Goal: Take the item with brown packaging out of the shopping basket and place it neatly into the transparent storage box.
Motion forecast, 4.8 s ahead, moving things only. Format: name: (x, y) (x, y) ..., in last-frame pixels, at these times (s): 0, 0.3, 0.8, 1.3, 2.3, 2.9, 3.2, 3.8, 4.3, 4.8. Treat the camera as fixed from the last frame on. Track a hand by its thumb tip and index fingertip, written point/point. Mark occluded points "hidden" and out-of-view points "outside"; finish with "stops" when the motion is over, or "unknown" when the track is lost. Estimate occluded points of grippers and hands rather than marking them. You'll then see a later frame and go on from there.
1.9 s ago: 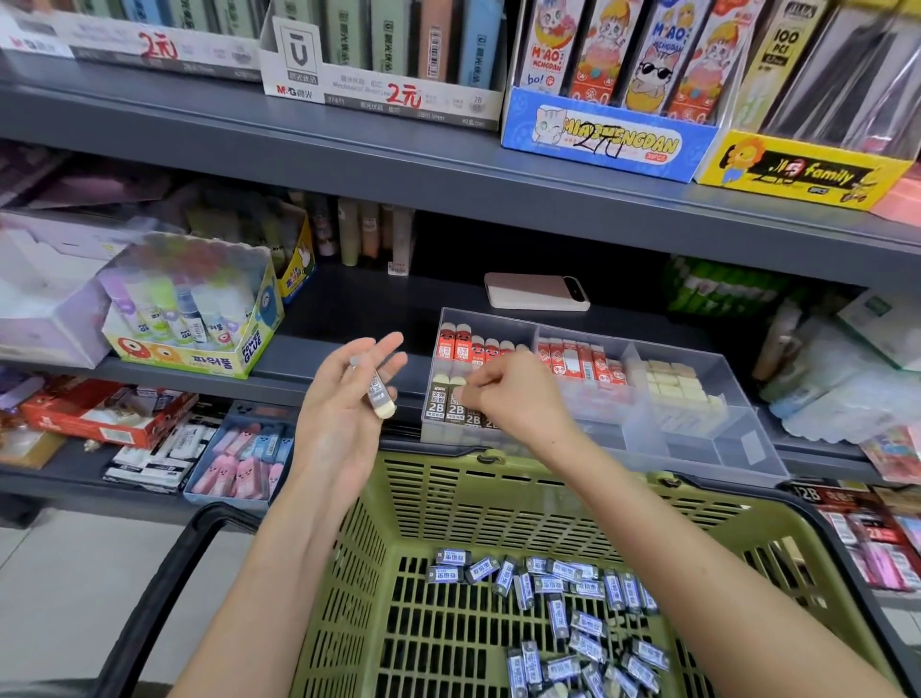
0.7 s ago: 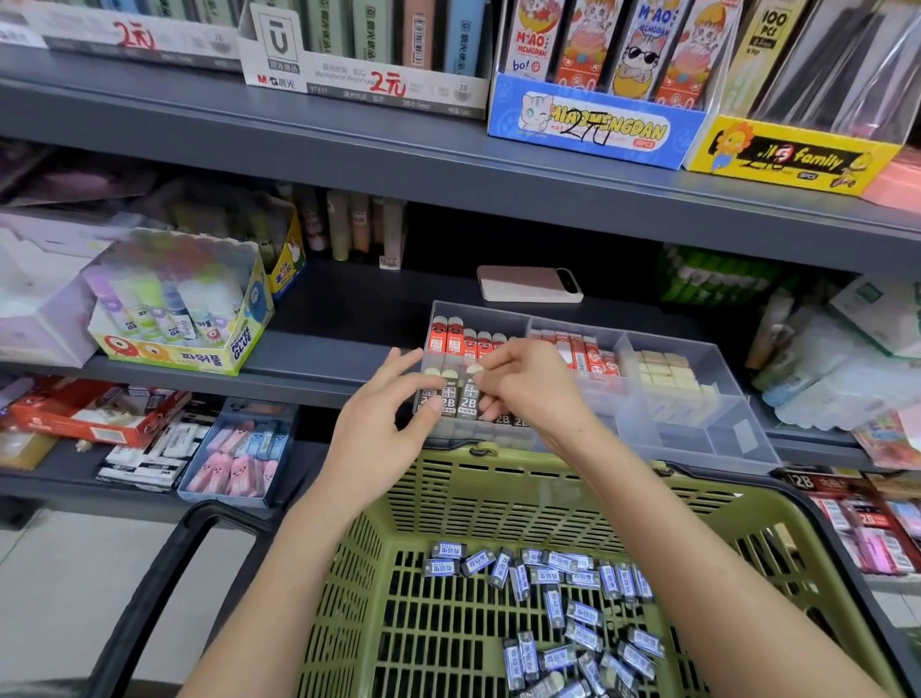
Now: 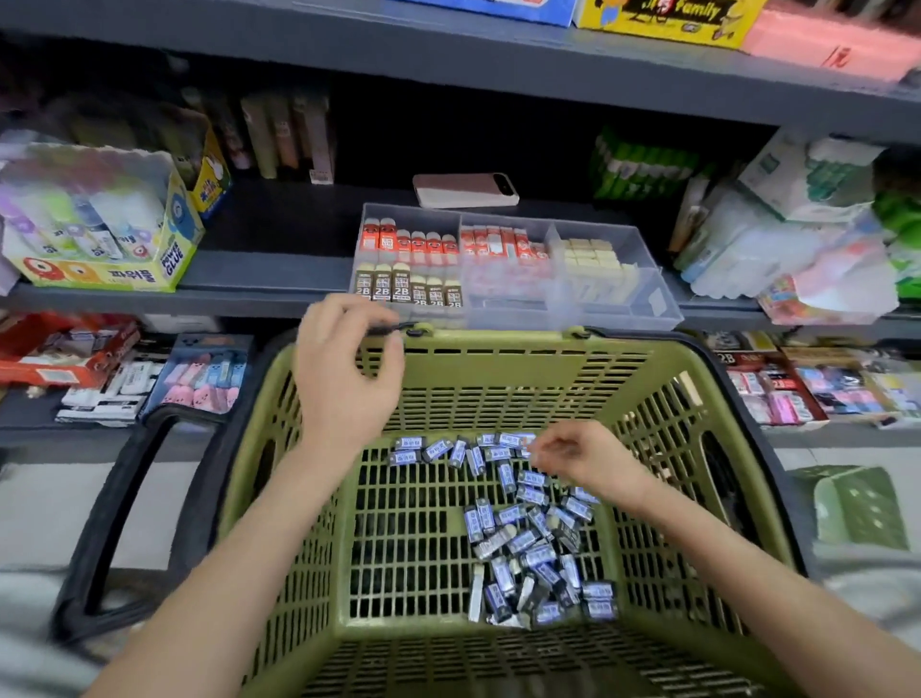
bunch of brown 2B erasers: hidden hidden (473, 577) (495, 516) (482, 511) (447, 470) (419, 385) (326, 229) (336, 228) (346, 245)
brown 2B eraser: hidden hidden hidden hidden hidden hidden (522, 417) (434, 277) (422, 288) (419, 284)
left hand: (392, 329)/(392, 318) (490, 568)/(482, 552) (483, 595)/(472, 589) (497, 525)/(502, 496) (518, 470)/(516, 494) (482, 479)/(467, 479) (455, 383)/(444, 391) (353, 221)/(358, 229) (356, 223)/(368, 226) (353, 219)/(386, 249)
right hand: (528, 457)/(526, 457) (569, 574)/(572, 574) (552, 552)/(560, 525) (542, 544)/(549, 525) (483, 512)/(509, 509) (512, 555)/(521, 551) (511, 441)/(512, 433) (427, 260)/(436, 261) (422, 275)/(424, 279) (418, 209)/(419, 212)

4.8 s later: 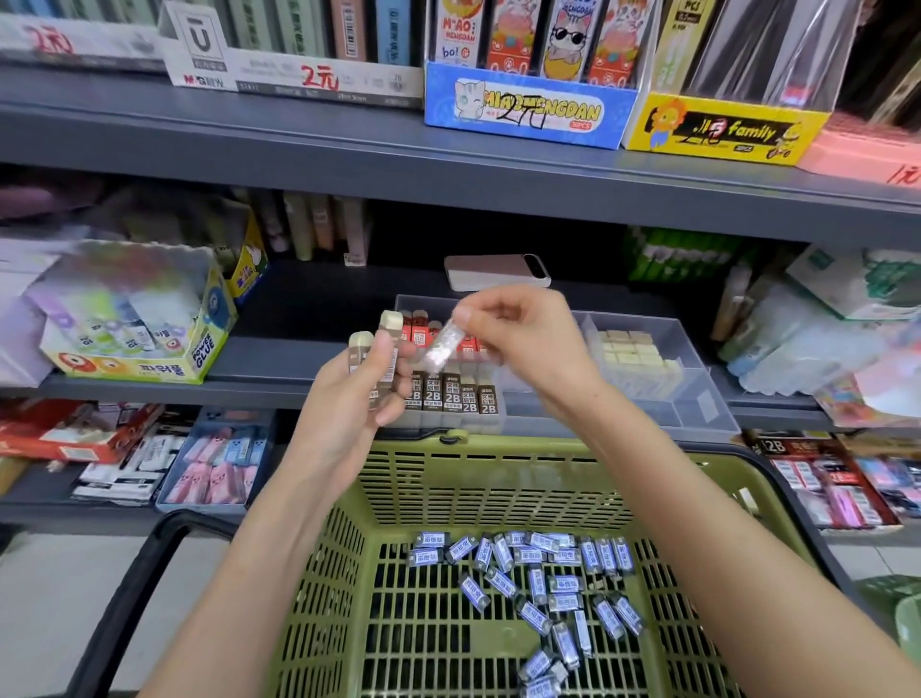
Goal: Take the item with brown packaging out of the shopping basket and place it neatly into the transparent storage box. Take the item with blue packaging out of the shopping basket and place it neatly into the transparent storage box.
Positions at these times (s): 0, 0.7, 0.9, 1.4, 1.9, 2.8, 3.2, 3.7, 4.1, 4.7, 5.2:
bunch of brown 2B erasers: (377, 353) (368, 350) (384, 354) (394, 368) (410, 367) (431, 355) (402, 375) (396, 377) stops
brown 2B eraser: (445, 344) (471, 390) stops
brown 2B eraser: hidden hidden hidden (480, 353) (485, 381) (491, 393) stops
left hand: (387, 330)/(419, 354) (388, 334)/(412, 347) (411, 344)/(416, 353) (421, 344)/(435, 366) (407, 349)/(425, 331) (421, 357)/(433, 340) (359, 356)/(373, 345) (387, 374)/(389, 351) (394, 377)/(396, 364) (479, 616)/(493, 530) outside/(547, 655)
right hand: (454, 316)/(454, 320) (454, 364)/(464, 365) (458, 368)/(464, 357) (468, 321)/(496, 311) (451, 361)/(476, 350) (435, 347)/(423, 338) (402, 346)/(407, 366) (405, 350)/(405, 353) (589, 524)/(588, 512) (560, 599)/(582, 534) (569, 634)/(567, 553)

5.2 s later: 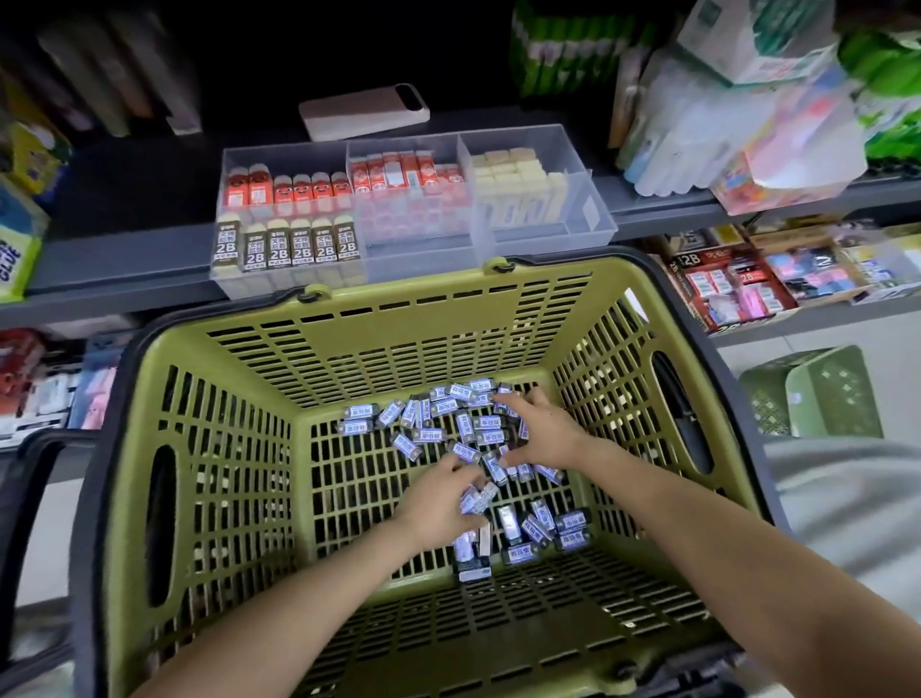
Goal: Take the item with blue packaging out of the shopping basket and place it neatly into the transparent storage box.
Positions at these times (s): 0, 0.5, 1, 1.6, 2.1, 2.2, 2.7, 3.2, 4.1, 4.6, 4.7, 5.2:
bunch of blue-label erasers: hidden hidden hidden (477, 432) (417, 397) (415, 390) (382, 357) (234, 202) (256, 202) (279, 219) (271, 213) (223, 218)
blue-label eraser: hidden hidden hidden hidden hidden hidden (406, 314) (390, 248) hidden hidden hidden hidden
blue-label eraser: hidden hidden hidden hidden hidden hidden hidden hidden hidden (258, 193) (252, 186) (398, 235)
left hand: (487, 512)/(481, 481) (503, 500)/(481, 488) (422, 427)/(432, 430) (414, 411)/(441, 422) (393, 357)/(429, 361) (400, 350)/(433, 351) (393, 317)/(411, 319) (232, 148)/(260, 157) (265, 146)/(289, 149) (265, 141)/(310, 166) (272, 146)/(307, 161) (194, 156)/(240, 153)
right hand: (498, 460)/(492, 395) (488, 472)/(527, 417) (473, 470)/(518, 423) (460, 449)/(479, 416) (368, 366)/(395, 386) (370, 340)/(405, 368) (362, 318)/(356, 318) (394, 235)/(398, 244) (393, 224)/(391, 250) (264, 196)/(243, 156) (263, 180)/(235, 153) (403, 234)/(401, 230)

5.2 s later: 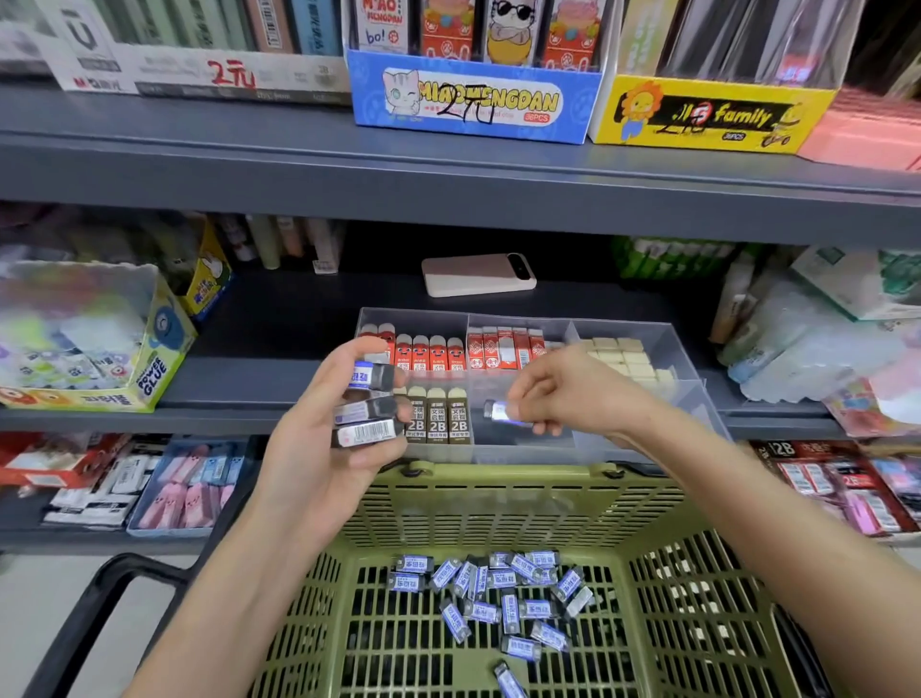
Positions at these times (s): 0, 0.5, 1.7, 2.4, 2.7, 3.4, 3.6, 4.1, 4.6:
brown 2B eraser: hidden hidden (415, 417) (393, 400) (396, 397) (388, 409) (384, 405) stops
bunch of blue-label erasers: (367, 406) (384, 417) (395, 463) (373, 445) (384, 443) (386, 459) (382, 455) (379, 452) (376, 450)
blue-label eraser: (504, 412) (502, 421) (484, 446) hidden hidden hidden hidden hidden hidden
blue-label eraser: hidden hidden (507, 346) (490, 425) stops
blue-label eraser: hidden hidden hidden hidden hidden (522, 368) (515, 394) (492, 407) (491, 406)
left hand: (359, 351)/(395, 349) (375, 363)/(415, 357) (392, 369)/(442, 392) (361, 352)/(415, 371) (364, 356)/(421, 365) (372, 364)/(421, 369) (355, 353)/(412, 365) (353, 353)/(409, 362) (346, 354)/(404, 362)
right hand: (510, 413)/(510, 412) (486, 412)/(522, 437) (502, 333)/(502, 333) (501, 415)/(479, 412) (445, 402)/(433, 385) (527, 344)/(521, 351) (519, 399)/(530, 387) (506, 393)/(511, 388) (512, 397)/(518, 423)

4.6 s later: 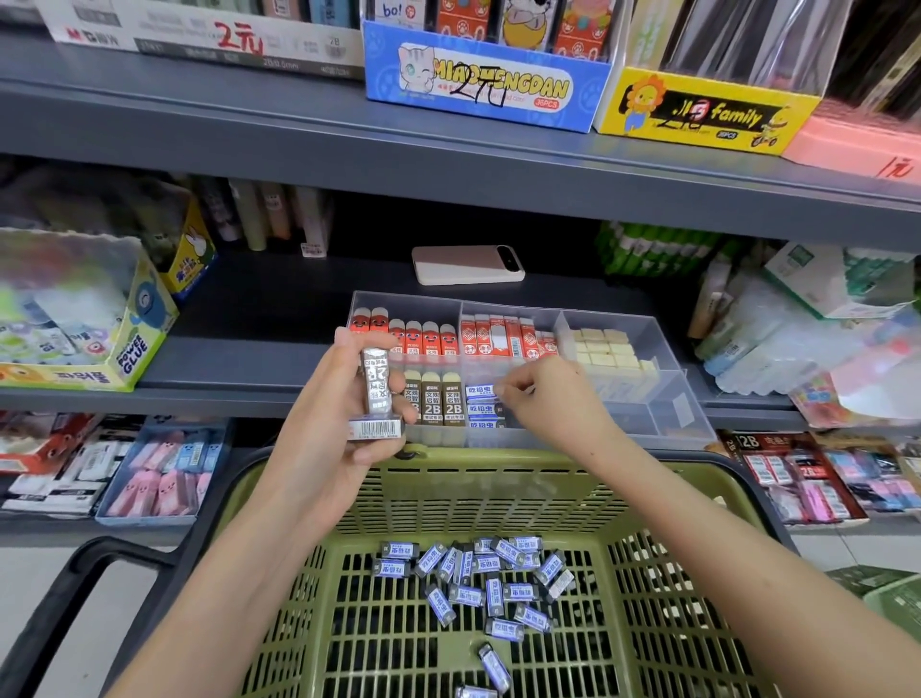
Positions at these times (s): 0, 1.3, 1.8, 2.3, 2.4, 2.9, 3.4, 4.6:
brown 2B eraser: (377, 381) (424, 412) (410, 401) (417, 404) (423, 403) (474, 408) (414, 357) (367, 387)
bunch of blue-label erasers: (376, 427) (461, 405) hidden hidden hidden hidden hidden hidden
left hand: (349, 330)/(404, 342) (413, 363)/(458, 366) (401, 364)/(445, 362) (404, 367)/(450, 361) (419, 382)/(455, 353) (466, 406)/(472, 395) (324, 356)/(340, 349) (350, 378)/(366, 345)
right hand: (504, 383)/(508, 409) (465, 398)/(452, 403) (528, 411)/(525, 416) (512, 408)/(555, 449) (518, 413)/(558, 453) (470, 399)/(464, 389) (416, 351)/(450, 366) (480, 425)/(471, 421)

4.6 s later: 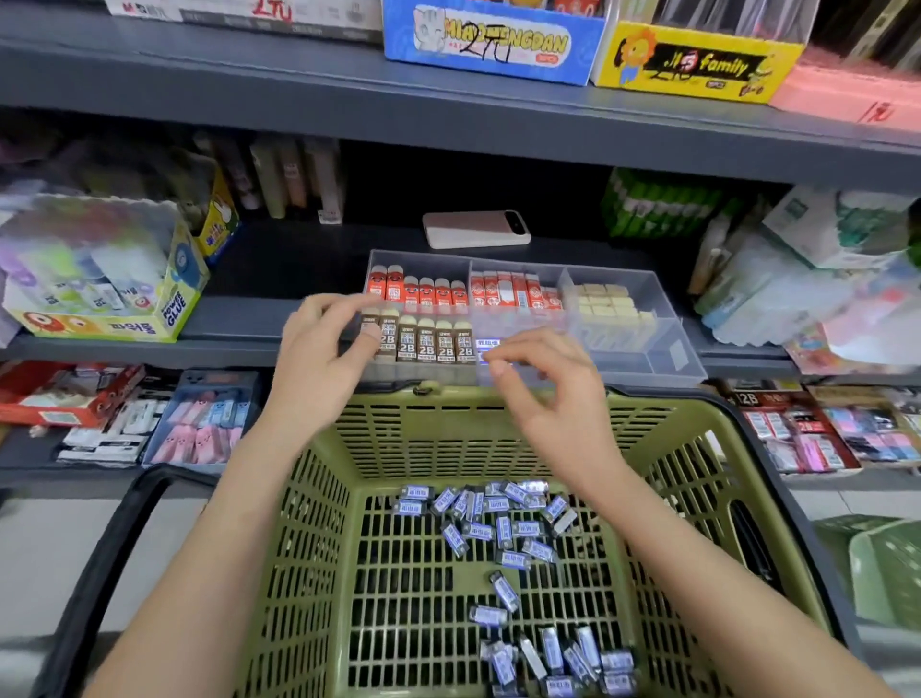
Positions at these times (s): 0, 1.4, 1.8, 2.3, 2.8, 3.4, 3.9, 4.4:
bunch of blue-label erasers: hidden hidden (492, 525) (477, 522) (446, 507) (489, 535) (497, 510) (467, 391)
blue-label eraser: hidden hidden hidden hidden hidden (538, 473) (542, 445) (577, 311)
left hand: (373, 325)/(386, 296) (438, 511)/(448, 507) (504, 518)/(506, 500) (487, 480)/(496, 503) (465, 479)/(474, 470) (532, 476)/(532, 524) (542, 481)/(549, 491) (493, 380)/(494, 389)
right hand: (490, 360)/(482, 358) (547, 533)/(558, 519) (515, 506)/(524, 486) (528, 498)/(528, 483) (513, 572)/(516, 517) (507, 520)/(521, 466) (533, 467)/(528, 437) (587, 312)/(578, 313)

